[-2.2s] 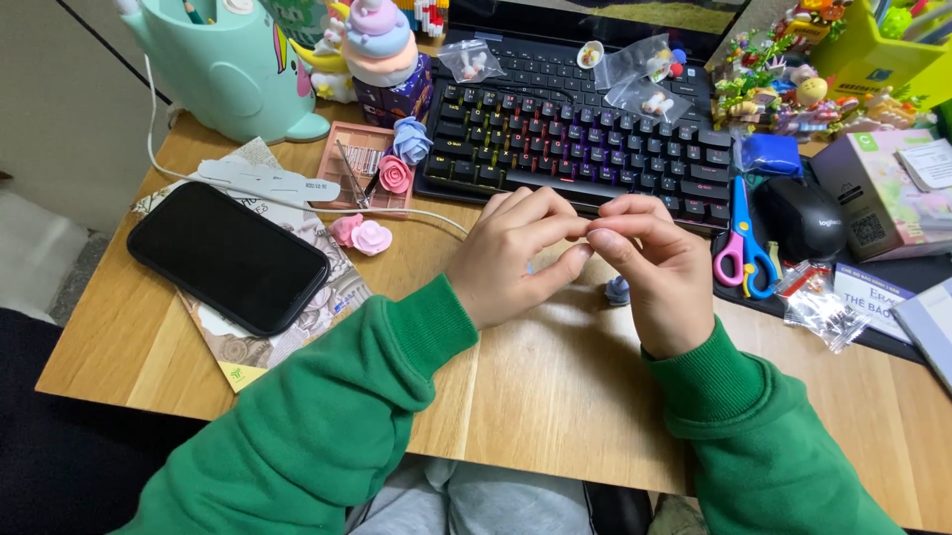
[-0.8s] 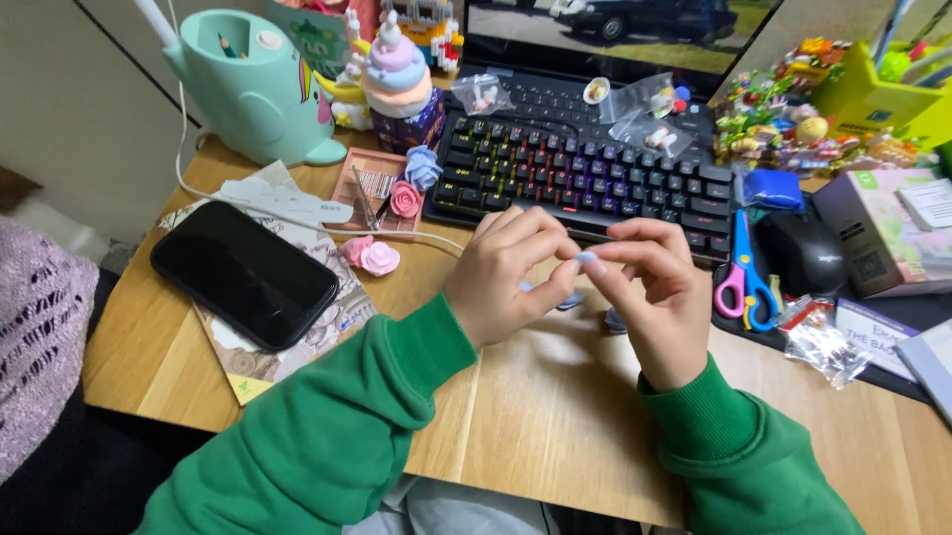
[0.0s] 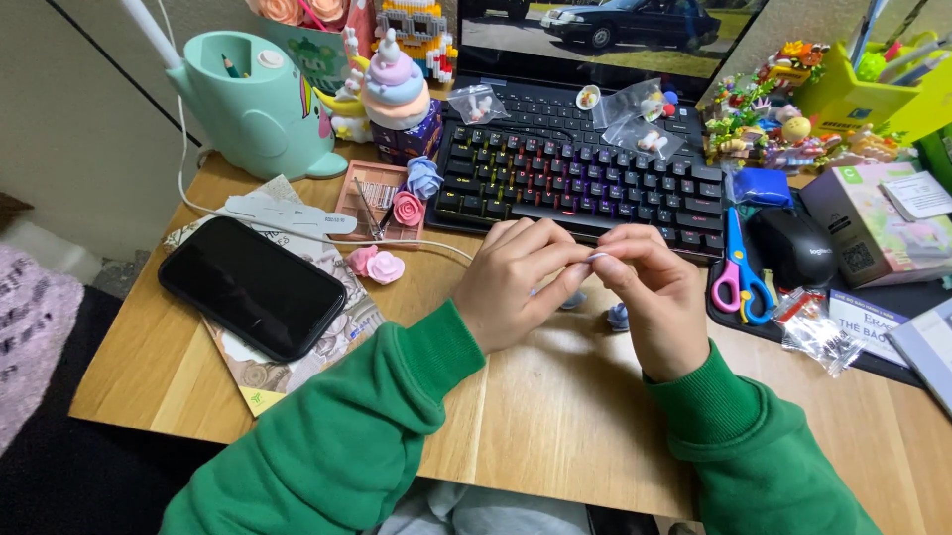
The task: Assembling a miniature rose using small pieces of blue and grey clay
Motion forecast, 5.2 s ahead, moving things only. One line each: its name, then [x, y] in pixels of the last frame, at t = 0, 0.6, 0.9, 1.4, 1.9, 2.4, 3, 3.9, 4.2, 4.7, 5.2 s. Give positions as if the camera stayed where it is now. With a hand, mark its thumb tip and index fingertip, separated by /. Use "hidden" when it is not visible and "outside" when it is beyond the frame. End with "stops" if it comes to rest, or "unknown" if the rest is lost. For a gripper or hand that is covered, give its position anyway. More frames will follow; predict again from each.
left hand: [584, 266]/[586, 266] [583, 267]/[586, 271] [592, 283]/[593, 272] [598, 281]/[598, 275] [594, 278]/[589, 282] [595, 282]/[594, 286] [590, 277]/[592, 256] [585, 269]/[597, 234] [593, 280]/[594, 237] [591, 271]/[594, 276] [590, 271]/[599, 272]

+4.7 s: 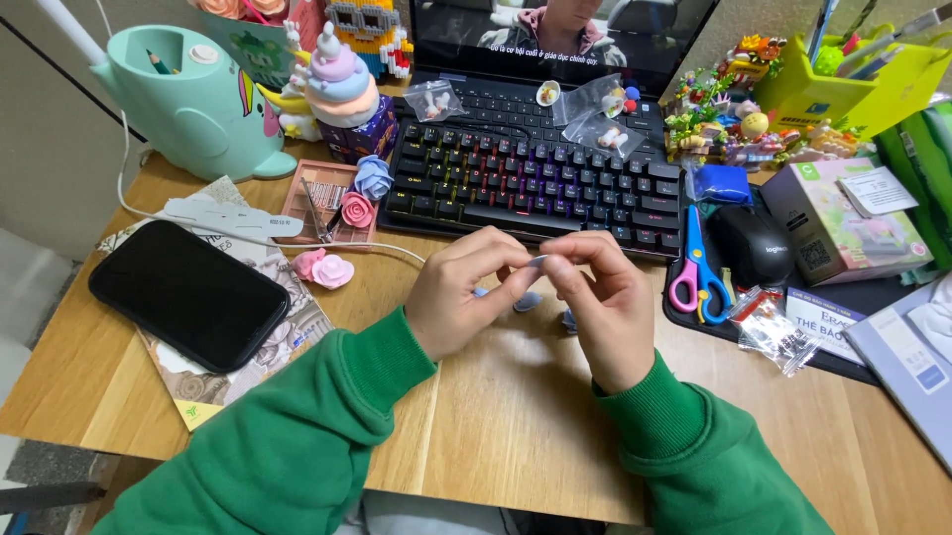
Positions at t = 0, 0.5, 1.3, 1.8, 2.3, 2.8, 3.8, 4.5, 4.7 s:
small blue clay petal: [538, 260] [537, 260] hidden hidden [543, 261] [556, 250] [580, 235] [540, 259] [543, 260]
miniature blue clay rose: [527, 302] [527, 302] hidden hidden hidden hidden [531, 298] [491, 237] [493, 227]
left hand: [533, 268]/[537, 273] [533, 268]/[543, 269] [531, 283]/[536, 288] [539, 288]/[545, 274] [534, 271]/[538, 271] [539, 291]/[545, 279] [531, 309]/[535, 291] [497, 256]/[491, 187] [498, 246]/[485, 184]
right hand: [551, 259]/[547, 246] [546, 260]/[538, 257] [536, 272]/[542, 262] [538, 257]/[540, 247] [551, 261]/[544, 245] [548, 252]/[547, 248] [584, 237]/[582, 233] [532, 261]/[531, 260] [534, 259]/[536, 259]

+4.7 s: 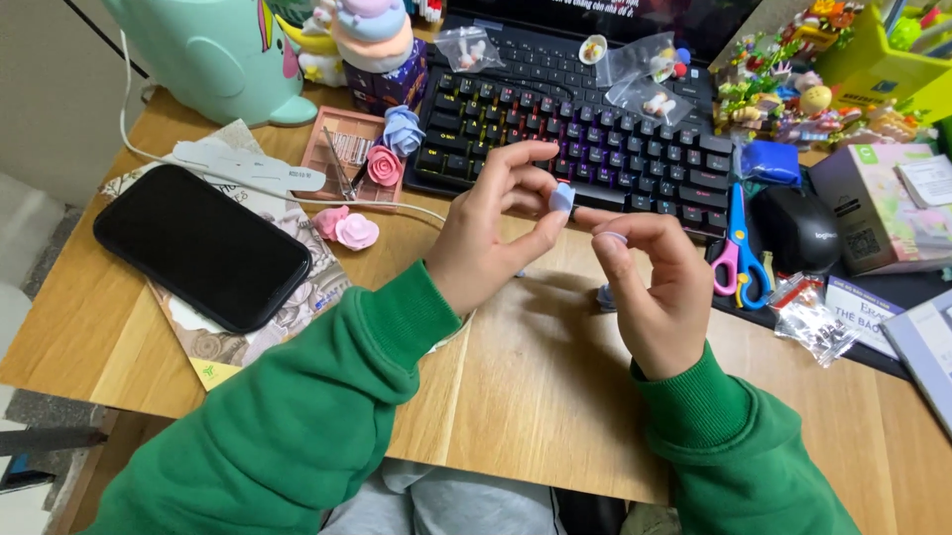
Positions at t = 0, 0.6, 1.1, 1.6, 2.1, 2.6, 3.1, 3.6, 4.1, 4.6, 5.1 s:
miniature blue clay rose: [561, 198] [581, 202] [587, 214] [593, 221] [594, 220] [599, 233] [600, 232] [595, 245] [603, 236] [596, 222] [601, 224]
left hand: [559, 218]/[552, 149] [569, 211]/[548, 147] [573, 219]/[565, 167] [576, 224]/[570, 174] [579, 229]/[573, 179] [590, 240]/[588, 194] [592, 232]/[595, 189] [581, 227]/[597, 234] [583, 229]/[613, 239] [588, 237]/[591, 232] [588, 239]/[592, 229]
right hand: [602, 236]/[602, 235] [619, 232]/[615, 235] [611, 235]/[615, 219] [599, 240]/[614, 231] [600, 235]/[615, 228] [592, 250]/[614, 256] [574, 250]/[610, 223] [573, 254]/[598, 231] [594, 249]/[615, 205] [610, 237]/[622, 193] [606, 235]/[622, 191]

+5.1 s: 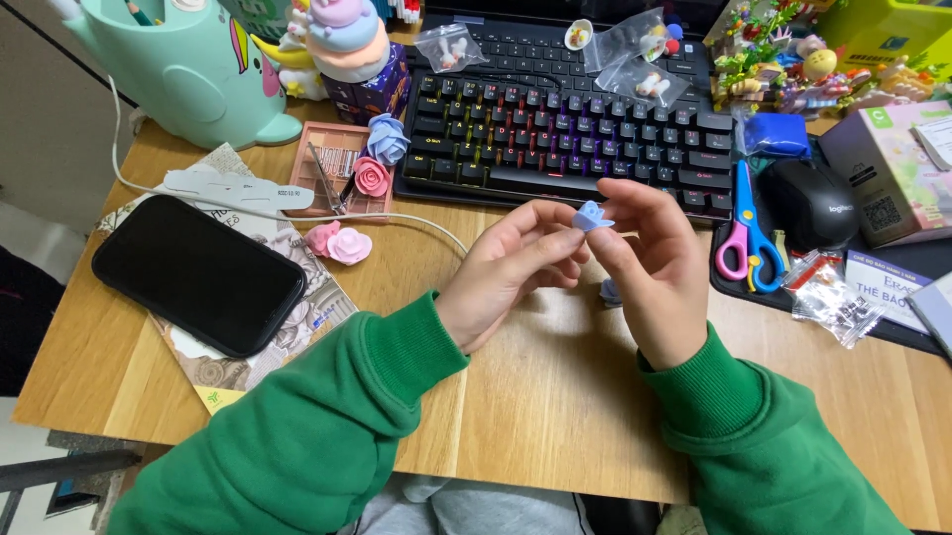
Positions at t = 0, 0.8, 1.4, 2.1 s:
miniature blue clay rose: [591, 217] [591, 221] [605, 214] [564, 259]
left hand: [577, 234]/[583, 222] [566, 223]/[578, 225] [543, 251]/[537, 220] [541, 250]/[546, 227]
right hand: [595, 228]/[609, 180] [577, 236]/[587, 198] [589, 229]/[596, 224] [555, 281]/[567, 247]

